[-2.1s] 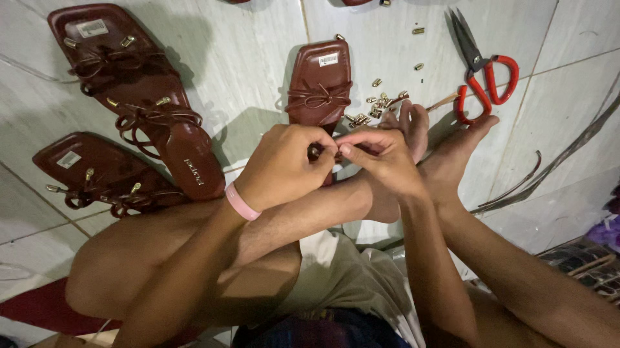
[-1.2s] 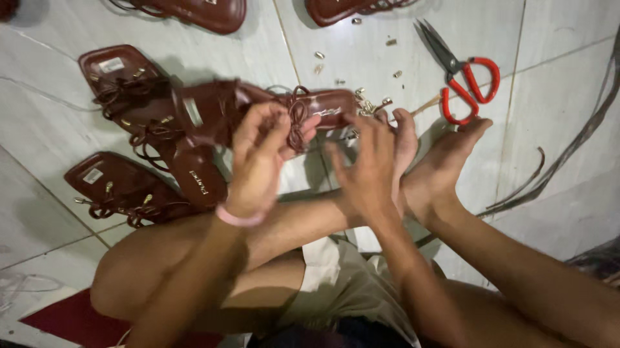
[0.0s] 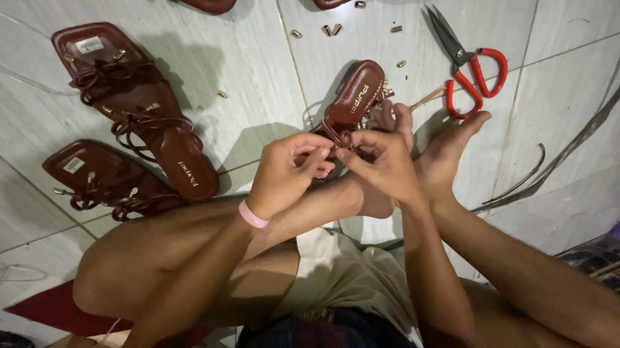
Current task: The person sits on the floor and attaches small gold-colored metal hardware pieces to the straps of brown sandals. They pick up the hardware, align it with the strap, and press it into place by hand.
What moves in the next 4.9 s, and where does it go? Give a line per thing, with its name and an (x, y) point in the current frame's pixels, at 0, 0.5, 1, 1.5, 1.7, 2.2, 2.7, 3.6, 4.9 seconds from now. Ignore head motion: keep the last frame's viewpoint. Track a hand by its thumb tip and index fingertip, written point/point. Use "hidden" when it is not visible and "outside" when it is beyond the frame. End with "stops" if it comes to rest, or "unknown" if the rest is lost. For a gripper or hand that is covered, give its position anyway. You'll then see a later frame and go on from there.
brown strappy sandal: (340, 120) (340, 121) (341, 123) (342, 124) (342, 125) (340, 126) (341, 128) (336, 131) (336, 134)
left hand: (325, 151)/(331, 145) (329, 157)/(327, 153) (325, 155)/(328, 154) (329, 156)/(330, 153) (332, 159)/(330, 153) (328, 153)/(329, 149) (330, 160)/(325, 150) (318, 156)/(324, 147) (319, 152)/(318, 148)
right hand: (340, 154)/(340, 147) (339, 157)/(338, 133) (337, 162)/(338, 148) (339, 160)/(341, 139) (341, 158)/(342, 140) (340, 157)/(340, 138) (350, 151)/(339, 127) (330, 148)/(326, 151) (349, 142)/(338, 129)

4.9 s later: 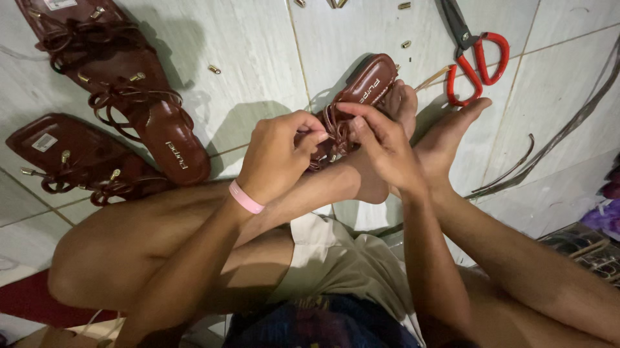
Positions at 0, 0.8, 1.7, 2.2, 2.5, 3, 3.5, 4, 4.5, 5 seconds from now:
left hand: (322, 135)/(320, 131) (329, 153)/(343, 138) (319, 140)/(312, 123) (326, 145)/(322, 145) (323, 144)/(322, 144) (343, 149)/(343, 133) (346, 147)/(343, 140) (343, 147)/(343, 140) (340, 152)/(336, 135) (318, 142)/(322, 136)
right hand: (352, 126)/(340, 112) (346, 150)/(351, 141) (348, 146)/(351, 125) (333, 126)/(326, 124) (340, 123)/(333, 116) (350, 149)/(354, 146) (354, 154)/(349, 150) (354, 150)/(351, 150) (353, 147)/(354, 143) (333, 143)/(331, 131)

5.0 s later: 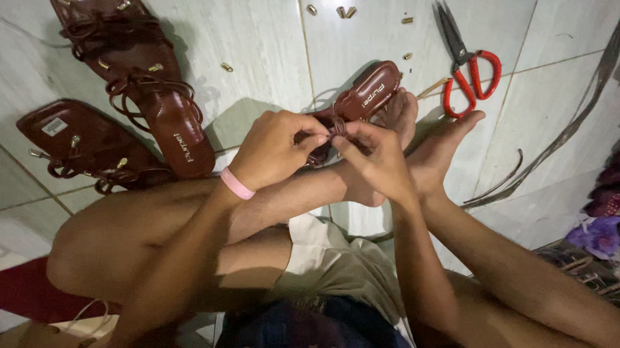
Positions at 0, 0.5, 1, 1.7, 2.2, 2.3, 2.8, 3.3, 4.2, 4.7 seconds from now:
left hand: (323, 141)/(326, 136) (323, 144)/(328, 144) (330, 145)/(335, 145) (329, 149)/(334, 147) stops
right hand: (336, 144)/(335, 133) (336, 143)/(343, 107) (339, 145)/(336, 120) (338, 150)/(336, 126) (340, 154)/(337, 132) (341, 153)/(338, 131) (340, 157)/(337, 134) (342, 154)/(338, 133) (342, 156)/(338, 133) (338, 155)/(339, 128)

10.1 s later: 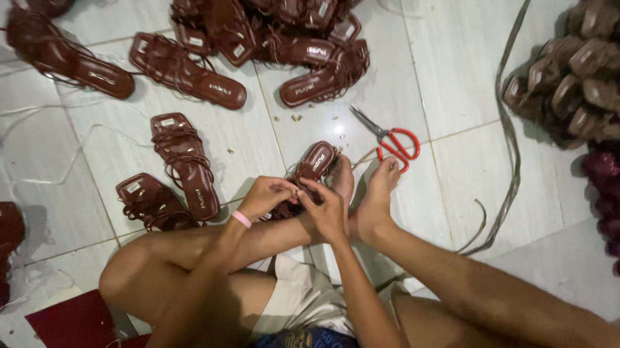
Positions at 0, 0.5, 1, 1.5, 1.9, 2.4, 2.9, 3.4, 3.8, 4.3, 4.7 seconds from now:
brown strappy sandal: (299, 182) (303, 173) (289, 165) (292, 150) (293, 141) stops
left hand: (297, 189)/(301, 188) (299, 174)/(298, 170) (295, 163)/(292, 158) (297, 153)/(296, 147) (300, 149)/(299, 143) (299, 146)/(298, 139) (300, 148)/(299, 138) stops
right hand: (301, 195)/(303, 182) (306, 174)/(301, 169) (302, 159)/(298, 155) (309, 146)/(306, 140) (313, 144)/(310, 132) (314, 139)/(309, 130) (315, 138)/(319, 122) (316, 139)/(312, 129) (317, 140)/(317, 126) (318, 140)/(312, 131) (319, 140)/(312, 131)

